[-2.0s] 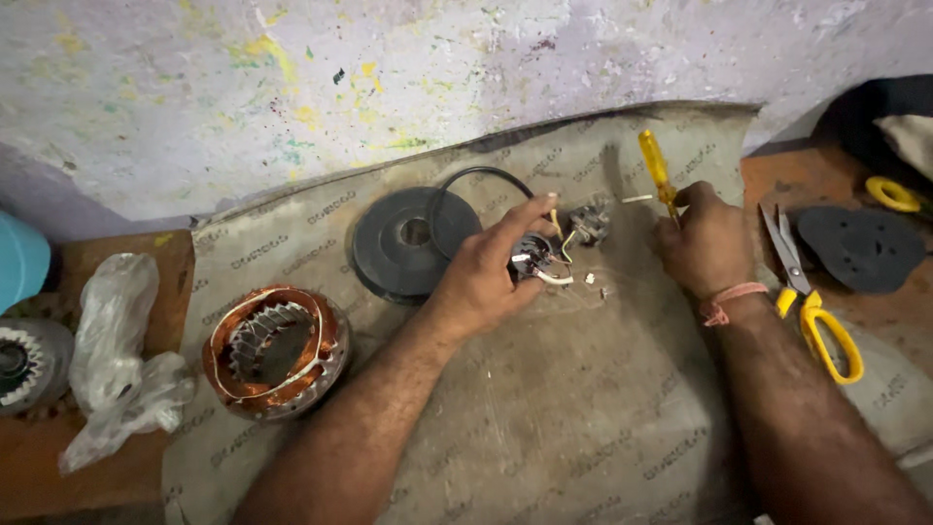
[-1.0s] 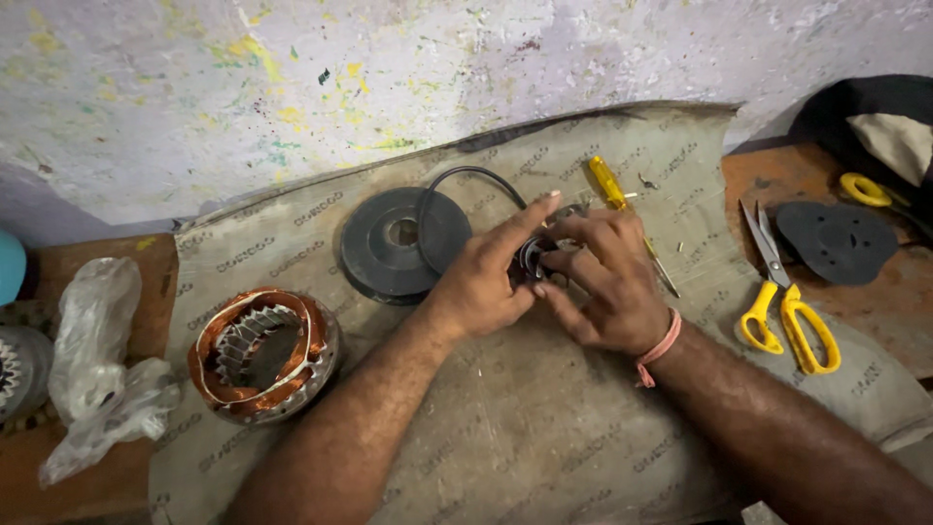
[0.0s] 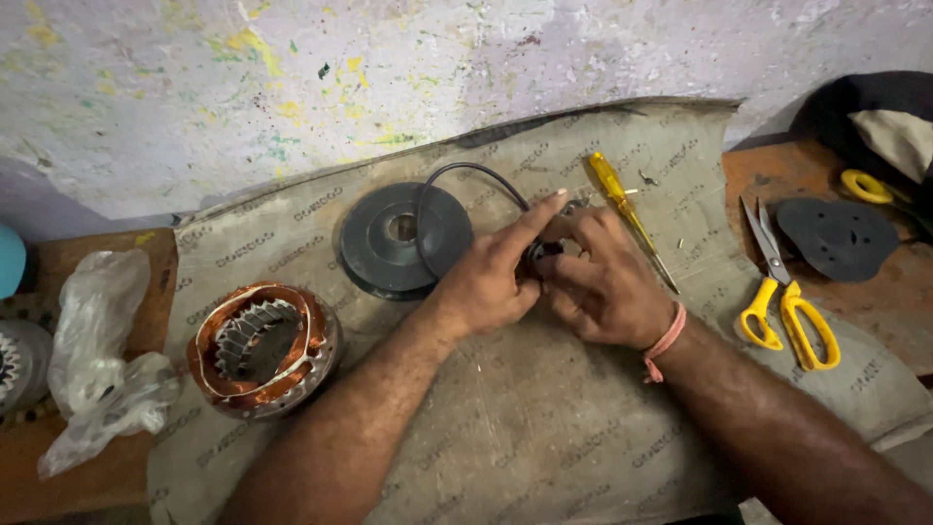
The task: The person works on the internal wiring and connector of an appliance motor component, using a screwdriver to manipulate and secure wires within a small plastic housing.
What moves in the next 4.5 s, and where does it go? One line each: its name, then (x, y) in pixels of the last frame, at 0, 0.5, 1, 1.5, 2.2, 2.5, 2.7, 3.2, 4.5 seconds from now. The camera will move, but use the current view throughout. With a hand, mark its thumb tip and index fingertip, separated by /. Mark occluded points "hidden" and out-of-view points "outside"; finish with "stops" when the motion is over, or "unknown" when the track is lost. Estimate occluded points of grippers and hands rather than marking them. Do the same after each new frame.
left hand: (533, 277)/(557, 192) (531, 279)/(548, 186) (535, 281)/(544, 186) (532, 280)/(546, 188) (540, 270)/(556, 226) (546, 269)/(556, 224) (547, 267)/(555, 223) (547, 229)/(545, 193) (545, 241)/(558, 245)
right hand: (553, 292)/(538, 264) (562, 286)/(554, 268) (569, 280)/(566, 274) (568, 289)/(562, 272) (573, 276)/(567, 242) (570, 273)/(568, 246) (569, 277)/(568, 243) (570, 275)/(568, 242) (565, 281)/(566, 257)

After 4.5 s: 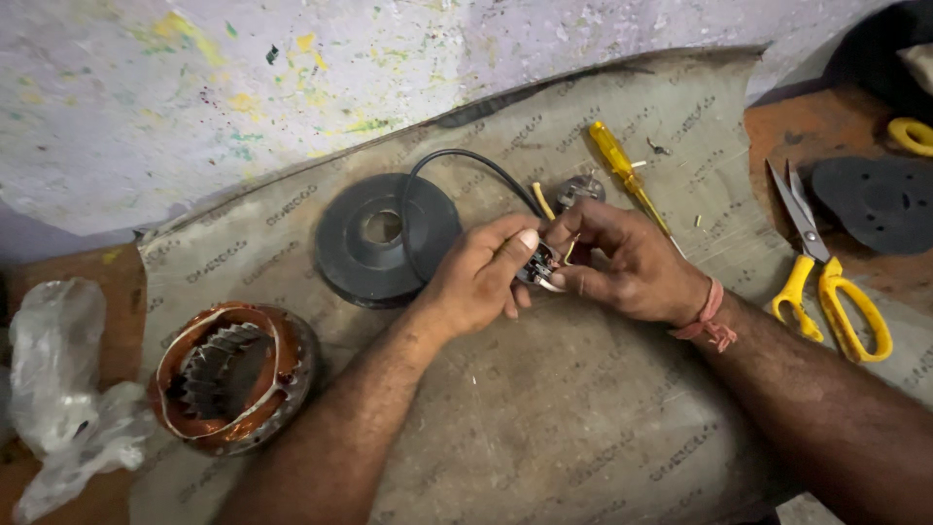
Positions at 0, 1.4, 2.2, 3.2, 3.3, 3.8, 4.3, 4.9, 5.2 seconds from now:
small round black connector housing with wires: (536, 262) (533, 253) (532, 251) (533, 249) (534, 249) (514, 233) (525, 239) (533, 245) (536, 246)
left hand: (532, 235)/(549, 236) (531, 221)/(535, 256) (527, 221)/(531, 260) (528, 254)/(535, 264) (527, 255)/(537, 262) (502, 234)/(524, 225) (512, 244)/(533, 216) (521, 246)/(538, 224) (525, 248)/(542, 223)
right hand: (559, 279)/(558, 251) (557, 282)/(551, 264) (565, 288)/(551, 260) (571, 284)/(559, 266) (571, 278)/(561, 267) (571, 289)/(571, 270) (597, 232)/(609, 227) (566, 267)/(560, 209) (561, 273)/(557, 217)

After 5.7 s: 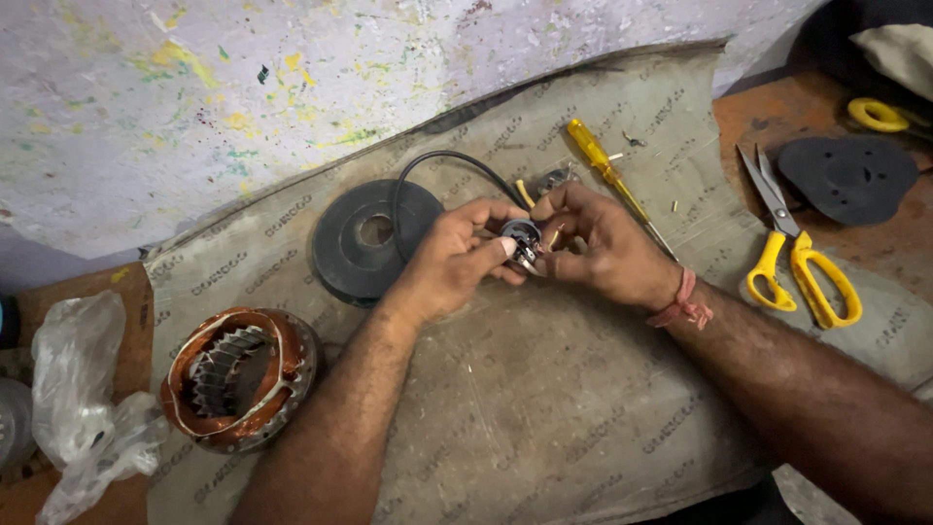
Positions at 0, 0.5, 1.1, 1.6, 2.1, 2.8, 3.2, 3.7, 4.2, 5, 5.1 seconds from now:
small round black connector housing with wires: (520, 242) (513, 245) (510, 248) (510, 247) (508, 248) (507, 255) stops
left hand: (511, 244)/(525, 219) (521, 247)/(519, 231) (516, 250)/(525, 242) (517, 251)/(526, 243) (512, 250)/(527, 242) (514, 264)/(526, 252) (510, 258)/(531, 245) (510, 260)/(534, 243) (513, 264)/(534, 245) (519, 264)/(535, 255) (522, 282)/(537, 256)
right hand: (539, 265)/(536, 220) (537, 262)/(538, 222) (546, 267)/(536, 237) (546, 266)/(537, 244) (545, 269)/(538, 247) stops

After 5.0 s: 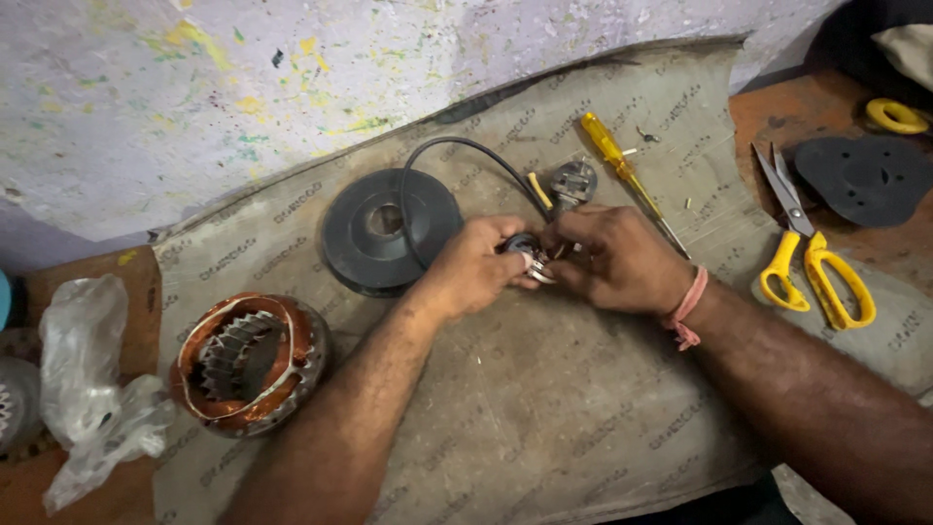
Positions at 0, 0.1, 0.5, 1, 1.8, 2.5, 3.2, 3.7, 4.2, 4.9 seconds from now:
small round black connector housing with wires: (522, 249) (523, 253) (522, 250) (523, 252) (522, 247) (514, 234) (515, 229) stops
black power cord with plug: (462, 140) (462, 140) (462, 140) (462, 140) (462, 140) (462, 140) (439, 133) stops
left hand: (531, 257)/(548, 248) (534, 275)/(549, 250) (522, 283)/(544, 230) (527, 283)/(539, 234) (529, 277)/(528, 236) (530, 260)/(521, 219) stops
right hand: (557, 269)/(551, 246) (559, 270)/(551, 247) (608, 225)/(590, 200) (571, 246)/(570, 232) (568, 243)/(565, 238) (551, 255)/(550, 243) (555, 245)/(557, 234) (545, 243)/(556, 235) (547, 242)/(564, 225) (558, 244)/(557, 231)

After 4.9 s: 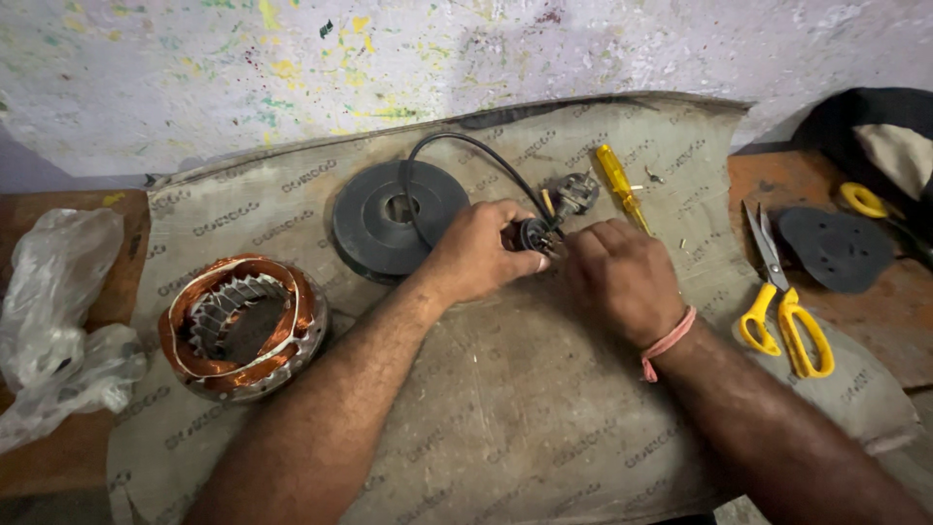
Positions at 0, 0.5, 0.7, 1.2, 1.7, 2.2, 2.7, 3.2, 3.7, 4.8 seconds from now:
left hand: (540, 264)/(530, 230) (542, 264)/(531, 233) (541, 262)/(531, 232) (540, 264)/(530, 234) (537, 262)/(537, 229) (539, 271)/(537, 234) (537, 264)/(538, 228) (535, 245)/(531, 237) stops
right hand: (571, 260)/(573, 247) (574, 264)/(573, 251) (574, 264)/(576, 252) (573, 268)/(577, 254) (577, 275)/(573, 254) (573, 258)/(572, 249) (571, 265)/(561, 251) (572, 274)/(556, 257) (571, 277)/(552, 260) (590, 280)/(558, 267)

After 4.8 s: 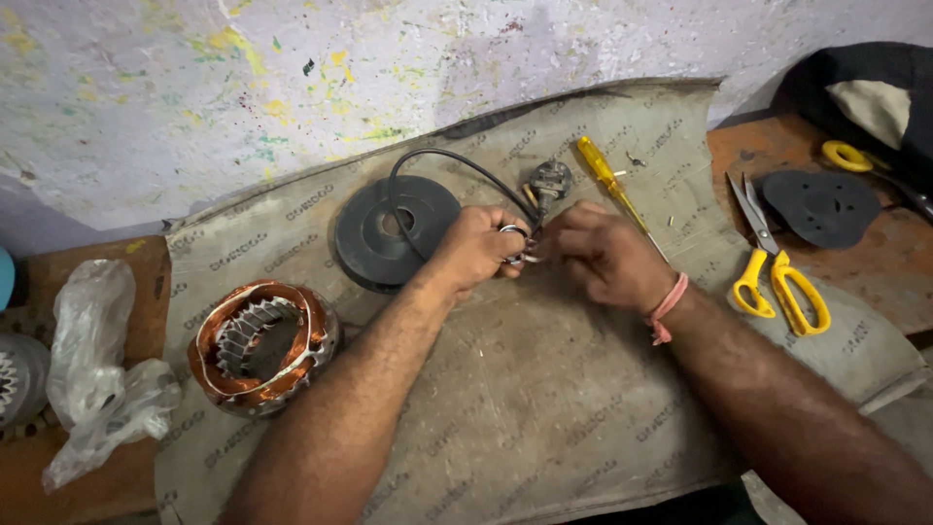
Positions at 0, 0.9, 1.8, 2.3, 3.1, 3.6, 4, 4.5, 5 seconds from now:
yellow-handled screwdriver: (615, 190) (635, 115) (617, 156) (615, 157) (613, 161) (612, 161) (610, 173) (577, 199) (590, 195)
right hand: (575, 265)/(542, 255) (573, 161)/(574, 148) (566, 207)/(571, 186) (568, 209)/(574, 185) (564, 213)/(568, 192) (566, 211)/(570, 192) (562, 222)/(564, 208) (543, 234)/(555, 224) (545, 235)/(562, 225)

